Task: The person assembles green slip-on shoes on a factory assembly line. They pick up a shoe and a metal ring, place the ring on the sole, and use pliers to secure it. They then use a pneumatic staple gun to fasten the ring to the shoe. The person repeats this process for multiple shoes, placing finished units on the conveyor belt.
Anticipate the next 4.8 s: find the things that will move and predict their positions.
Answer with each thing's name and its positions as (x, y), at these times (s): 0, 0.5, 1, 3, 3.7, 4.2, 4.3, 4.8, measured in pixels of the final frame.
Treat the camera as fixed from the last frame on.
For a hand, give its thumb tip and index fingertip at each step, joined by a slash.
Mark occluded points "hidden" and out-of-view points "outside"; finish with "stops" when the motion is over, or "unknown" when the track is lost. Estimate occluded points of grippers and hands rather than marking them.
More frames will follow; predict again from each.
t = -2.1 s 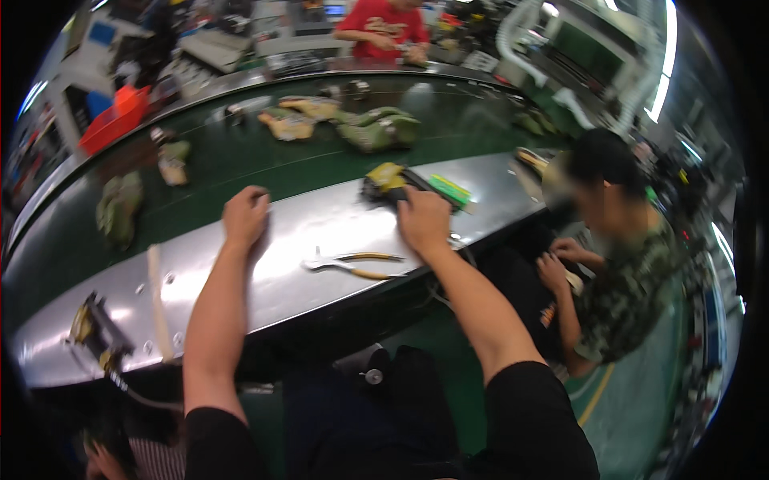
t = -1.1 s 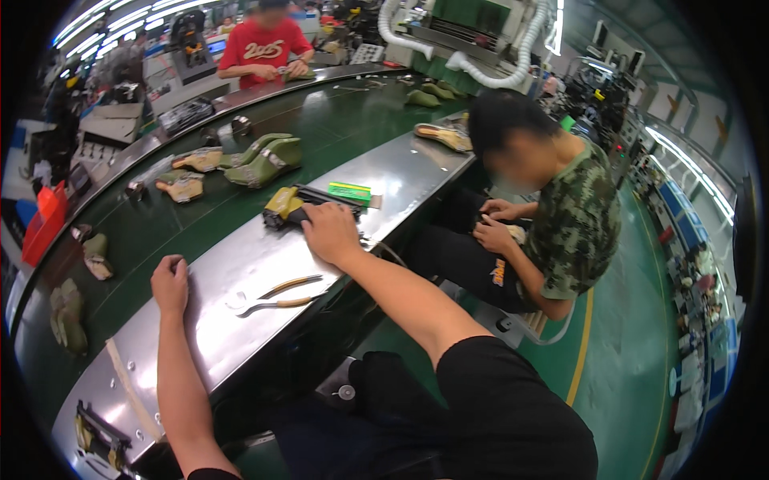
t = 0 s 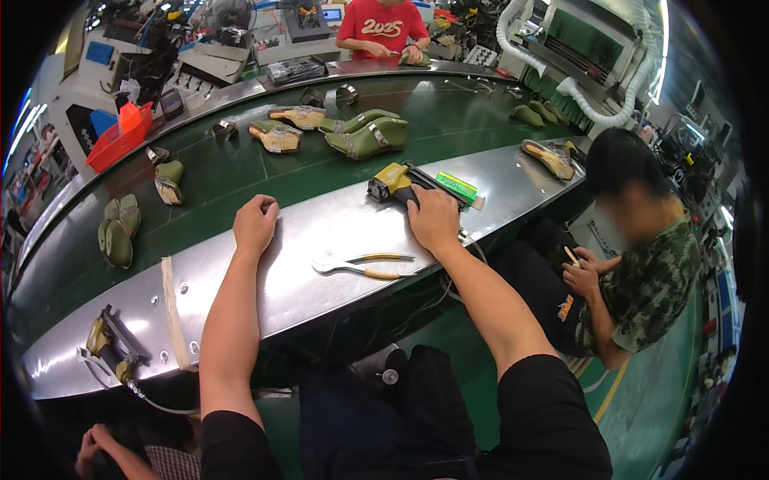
green shoe on last with glitter strap: (299, 116) (299, 116) (299, 116) (255, 110) (218, 148) stops
green shoe on last with glitter strap: (275, 137) (275, 137) (275, 137) (256, 138) (221, 189) (219, 197) stops
metallic ring strap: (346, 95) (346, 95) (346, 95) (346, 95) (346, 95) (346, 95) (336, 83) (310, 97)
metallic ring strap: (312, 98) (312, 98) (312, 98) (312, 98) (312, 98) (309, 106) (327, 84) (301, 102)
yellow and black pneumatic staple gun: (405, 187) (404, 185) (405, 186) (428, 180) stops
left hand: (273, 205)/(272, 204) (276, 204)/(275, 203) (279, 204)/(277, 200) (250, 181)/(256, 183) (208, 180)/(202, 186) (199, 191)/(195, 194) stops
right hand: (410, 204)/(416, 186) (412, 203)/(417, 186) (416, 202)/(420, 185) (279, 148)/(289, 133) (291, 112)/(293, 112) (302, 108)/(302, 97) (312, 90)/(323, 79) (296, 114)/(298, 112)

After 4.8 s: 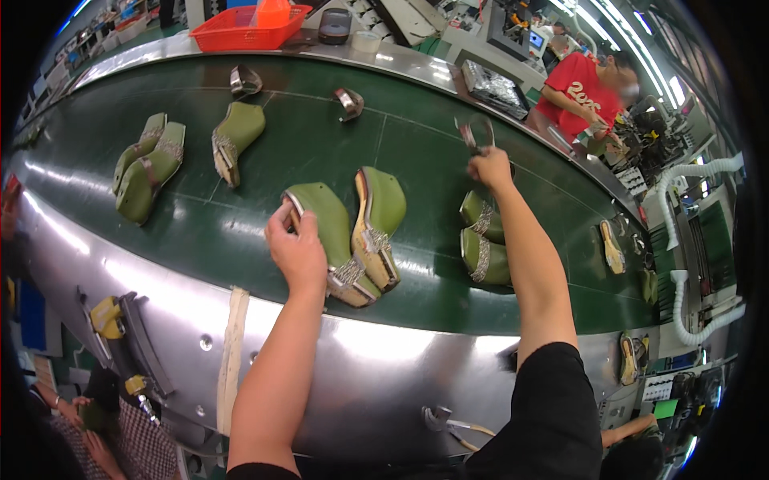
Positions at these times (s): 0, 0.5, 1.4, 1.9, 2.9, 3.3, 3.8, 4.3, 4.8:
green shoe on last with glitter strap: (379, 223) (365, 234) (317, 419) (318, 424) outside outside outside outside outside
green shoe on last with glitter strap: (329, 240) (321, 228) (242, 391) stops
metallic ring strap: (482, 134) (413, 198) (405, 327) (486, 355) outside outside (481, 472) outside outside
metallic ring strap: (471, 136) (405, 201) (392, 349) (487, 383) (493, 409) stops
left hand: (302, 214)/(287, 206) (351, 231)/(289, 221) (276, 408)/(235, 384) (335, 434)/(284, 429) outside outside outside outside outside
right hand: (466, 160)/(468, 157) (373, 263)/(390, 241) (394, 433)/(410, 411) (495, 431)/(504, 406) outside outside outside outside outside

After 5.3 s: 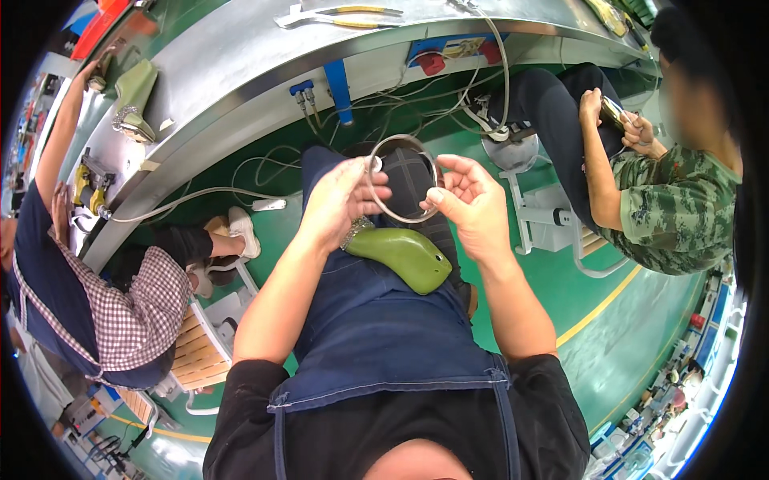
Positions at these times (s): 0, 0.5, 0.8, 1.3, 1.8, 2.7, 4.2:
green shoe on last with glitter strap: (400, 254) (400, 254) (400, 254) (385, 245) (376, 245) (373, 203) (365, 188)
metallic ring strap: (404, 180) (394, 194) (401, 206) (411, 261) (400, 253) (368, 167) (367, 146)
left hand: (366, 162)/(378, 160) (359, 175)/(379, 174) (371, 189)/(385, 175) (398, 241)/(411, 230) (375, 274)/(399, 218) (373, 190)/(374, 195) (362, 154)/(359, 137)
right hand: (427, 196)/(435, 161) (386, 251)/(419, 188) (411, 238)/(430, 187) (432, 286)/(439, 284) (420, 263)/(418, 249) (378, 159)/(379, 166) (394, 159)/(374, 135)

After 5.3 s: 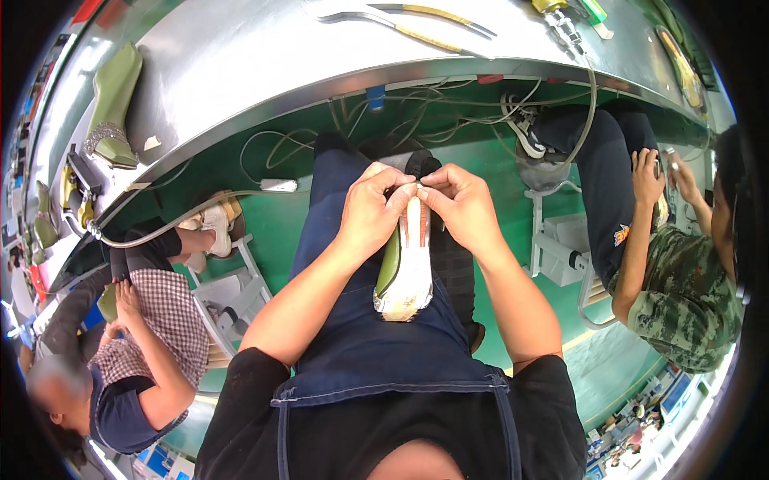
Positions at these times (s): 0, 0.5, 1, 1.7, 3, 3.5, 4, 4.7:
yellow-handled pliers: (402, 23) (402, 23) (402, 23) (466, 148) (459, 252) (455, 249) (447, 248) (433, 225)
left hand: (411, 189)/(409, 184) (420, 263)/(407, 223) (415, 262)/(416, 232) (418, 261)/(415, 234) (420, 257)/(414, 219) (422, 249)/(420, 231) (428, 220)/(412, 232) (426, 231)/(398, 220)
right hand: (421, 189)/(424, 186) (408, 246)/(405, 240) (412, 248)/(422, 253) (467, 197)/(473, 173) (481, 278)/(476, 258) (473, 272)/(473, 253) (466, 269)/(470, 248) (450, 249)/(436, 207)

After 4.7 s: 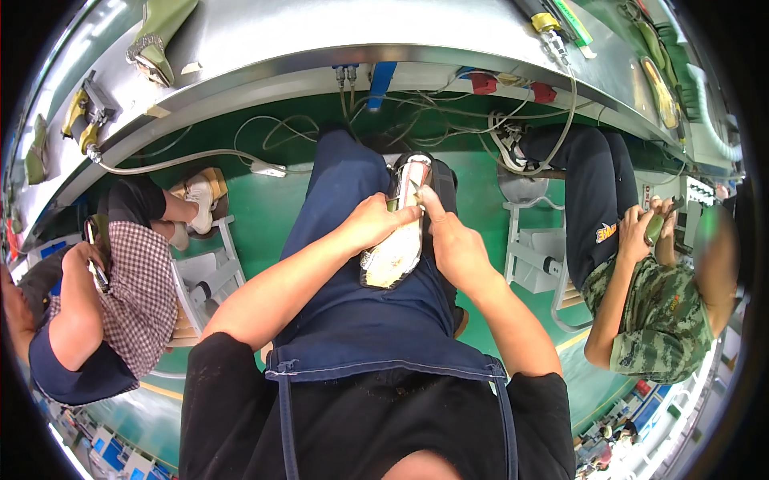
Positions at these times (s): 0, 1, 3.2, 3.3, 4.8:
yellow-handled pliers: (427, 204) (439, 217) (441, 225) (440, 224) hidden
yellow and black pneumatic staple gun: (542, 14) (542, 14) (542, 14) (542, 14) (563, 101)
left hand: (418, 212)/(390, 205) (417, 233)/(392, 189) (411, 199)/(407, 202) (411, 199)/(410, 205) (405, 208)/(394, 205)
right hand: (439, 231)/(433, 185) (462, 238)/(455, 221) (472, 235)/(462, 224) (469, 234)/(462, 225) (545, 127)/(540, 92)

